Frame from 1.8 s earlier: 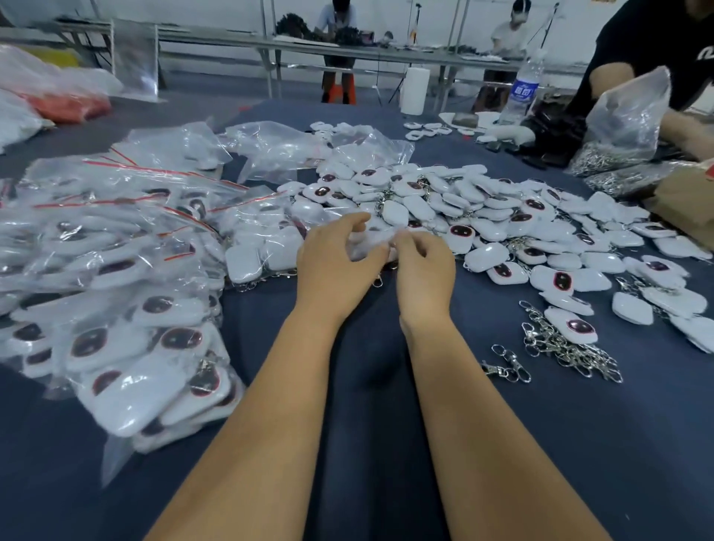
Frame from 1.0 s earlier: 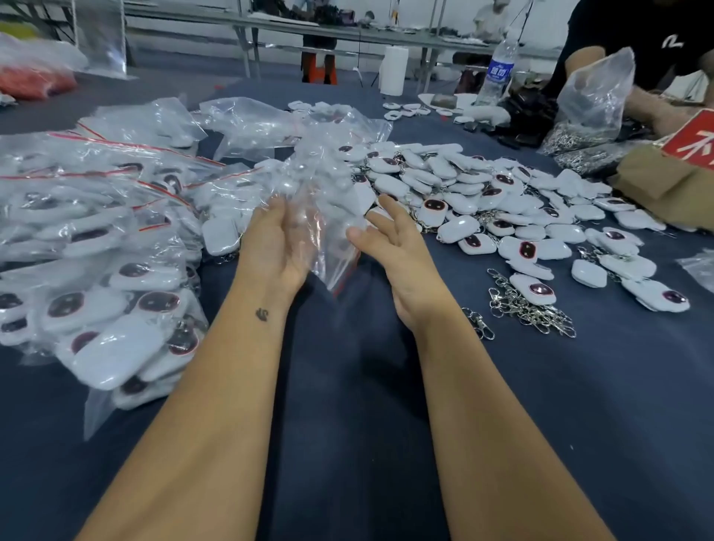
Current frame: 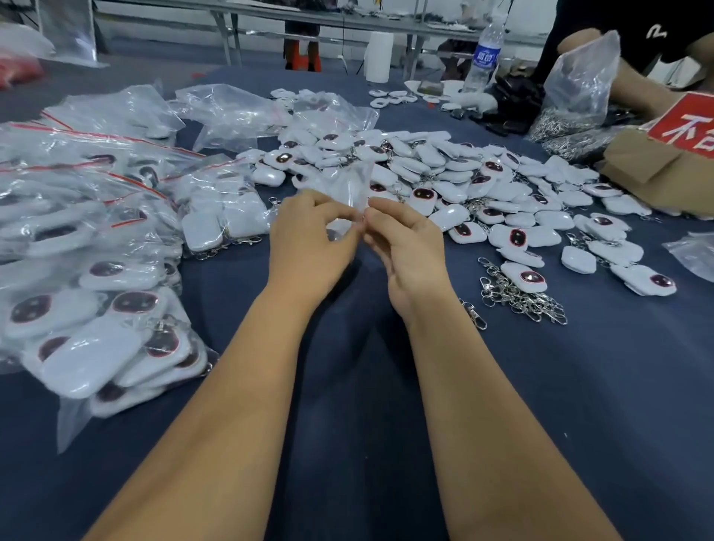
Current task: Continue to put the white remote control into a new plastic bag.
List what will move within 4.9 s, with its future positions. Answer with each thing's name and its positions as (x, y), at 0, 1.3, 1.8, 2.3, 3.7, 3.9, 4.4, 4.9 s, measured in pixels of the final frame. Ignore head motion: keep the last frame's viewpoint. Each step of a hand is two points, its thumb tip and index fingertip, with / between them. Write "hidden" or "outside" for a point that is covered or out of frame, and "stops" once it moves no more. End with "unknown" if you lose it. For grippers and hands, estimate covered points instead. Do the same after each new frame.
clear zip bag with red seal: (340, 190) (293, 185) (301, 206) (295, 208) (306, 209) stops
white keychain remote: (338, 226) (321, 223) hidden hidden hidden hidden hidden hidden
white keychain remote: hidden (335, 248) (342, 242) (354, 212) (355, 222) stops
left hand: (367, 222)/(363, 213) (294, 217)/(316, 193) (288, 230)/(296, 201) (317, 234)/(334, 221) (346, 216)/(354, 217) (344, 216)/(352, 217) (345, 222)/(352, 225) (346, 221)/(344, 230)
right hand: (365, 219)/(367, 207) (343, 256)/(334, 232) (339, 241)/(348, 239) (351, 234)/(347, 219) (349, 238)/(351, 221) (357, 227)/(349, 215) (357, 231)/(347, 220) (354, 231)/(344, 219)

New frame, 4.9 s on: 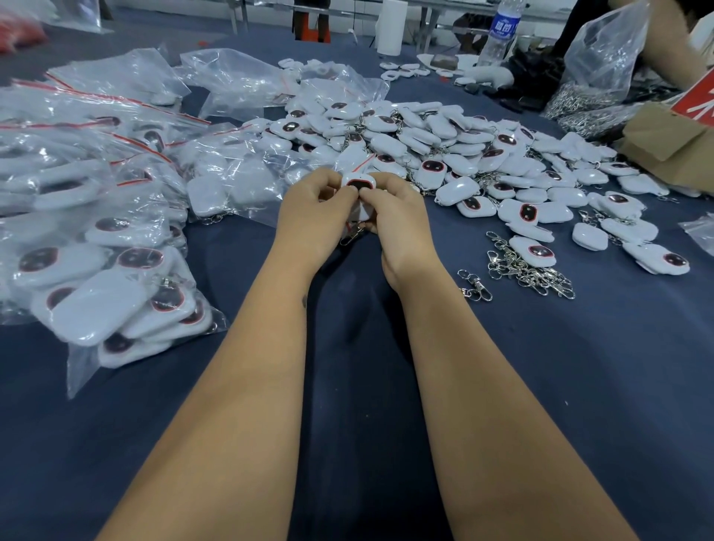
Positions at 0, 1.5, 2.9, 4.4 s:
clear zip bag with red seal: (308, 167) (333, 170) (323, 176) (316, 170)
white keychain remote: (358, 192) (338, 211) hidden hidden
white keychain remote: hidden hidden (387, 204) (361, 188)
left hand: (352, 188)/(351, 197) (317, 167)/(323, 162) (317, 198)/(323, 172) (341, 185)/(350, 191)
right hand: (360, 199)/(350, 186) (348, 201)/(356, 176) (390, 212)/(391, 196) (358, 204)/(355, 185)

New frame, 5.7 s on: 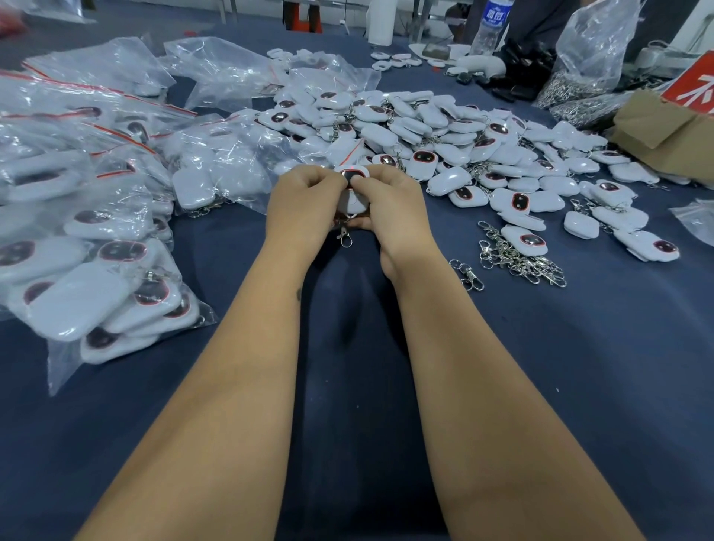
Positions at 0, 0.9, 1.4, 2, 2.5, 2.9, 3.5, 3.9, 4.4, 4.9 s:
clear zip bag with red seal: (309, 158) (306, 156) (314, 159) (323, 153) (305, 167) (302, 166) (322, 168) (332, 179) (306, 167) (315, 169)
white keychain remote: (353, 187) (349, 178) (372, 157) (350, 164) hidden hidden hidden hidden hidden hidden
white keychain remote: (385, 161) (385, 161) (385, 161) (385, 161) (385, 161) (389, 182) (395, 186) (376, 202) (349, 225) (362, 230)
left hand: (344, 179)/(347, 194) (346, 174)/(347, 193) (332, 183)/(342, 170) (333, 157)/(342, 163) (281, 160)/(286, 175) (273, 150)/(281, 152) (320, 180)/(329, 180) (315, 185)/(333, 167) (344, 176)/(349, 203) (316, 194)/(340, 196)
right hand: (352, 183)/(346, 180) (353, 194)/(339, 173) (361, 172)/(375, 153) (343, 174)/(353, 169) (400, 194)/(413, 143) (386, 196)/(386, 171) (388, 203)/(390, 183) (397, 182)/(389, 163) (360, 201)/(353, 201) (369, 213)/(365, 217)

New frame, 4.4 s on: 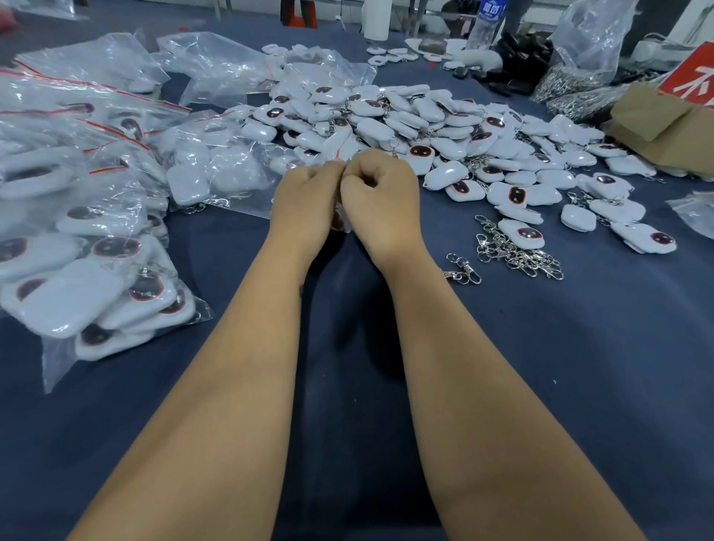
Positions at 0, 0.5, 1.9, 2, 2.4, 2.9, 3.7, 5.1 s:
clear zip bag with red seal: (301, 162) (311, 163) (299, 164) (298, 163) (299, 161) (298, 161) (322, 165) (333, 168)
white keychain remote: (345, 219) (359, 224) (351, 177) (351, 177) (353, 182) (353, 181) (373, 171) hidden
left hand: (340, 170)/(345, 197) (312, 189)/(336, 191) (349, 188)/(345, 206) (351, 189)/(346, 205) (348, 181)/(351, 197) (344, 178)/(351, 193) (330, 187)/(322, 149) (316, 163)/(323, 163)
right hand: (357, 195)/(349, 195) (365, 207)/(362, 212) (358, 185)/(344, 170) (355, 182)/(344, 170) (354, 177)/(350, 172) (356, 180)/(346, 172) (383, 172)/(386, 171) (444, 187)/(451, 181)

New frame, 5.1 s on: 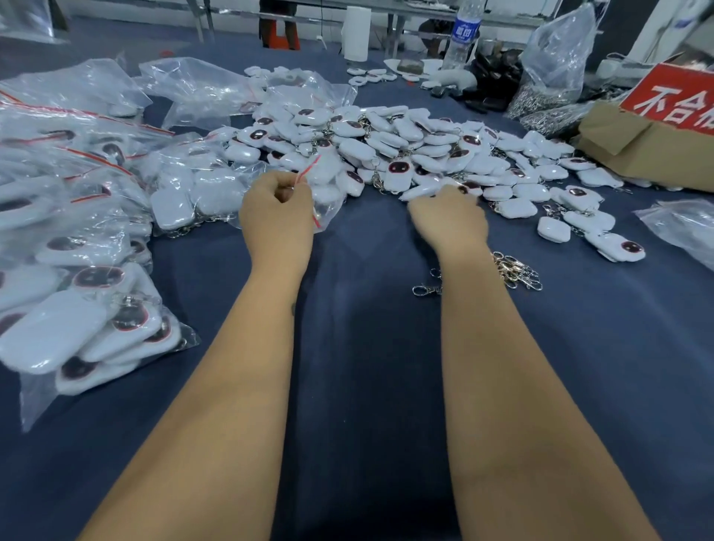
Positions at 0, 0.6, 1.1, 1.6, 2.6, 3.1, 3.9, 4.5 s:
clear zip bag with red seal: (317, 190) (315, 187) (288, 181) stops
white keychain remote: (424, 192) (369, 172) (356, 202) (352, 180) (335, 202) stops
left hand: (300, 185)/(307, 185) (300, 198)/(297, 179) (314, 207)/(327, 187) (309, 211)/(327, 192) (323, 187)/(334, 186) (314, 188)/(321, 212) (327, 188)/(346, 196) (328, 194)/(339, 205)
right hand: (425, 205)/(432, 198) (367, 177)/(360, 157) (362, 216)/(365, 180) (371, 165)/(359, 189) (340, 210)/(335, 185) (340, 214)/(338, 195) (335, 205)/(330, 196) (333, 205)/(330, 195)

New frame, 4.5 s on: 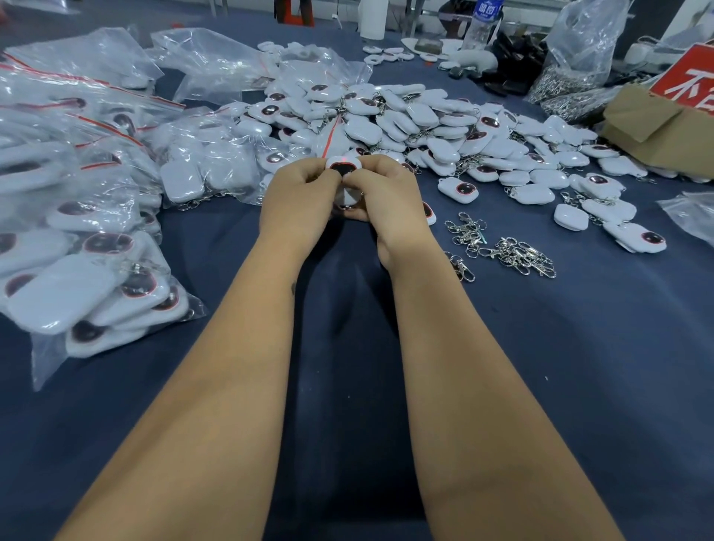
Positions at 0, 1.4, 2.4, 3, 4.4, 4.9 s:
clear zip bag with red seal: (299, 151) (331, 158) (317, 174) (306, 158) (280, 158) (278, 158)
white keychain remote: (345, 178) (336, 191) hidden hidden hidden hidden
white keychain remote: hidden (403, 171) (378, 168) (355, 167) (349, 177) (346, 177)
left hand: (339, 170)/(351, 183) (322, 152)/(327, 144) (297, 174)/(294, 148) (308, 172)/(318, 151) (340, 169)/(347, 168) (343, 167)/(344, 174)
right hand: (344, 182)/(342, 172) (343, 171)/(329, 165) (360, 170)/(381, 172) (353, 181)/(350, 165) (352, 182)/(341, 167) (350, 181)/(341, 166)

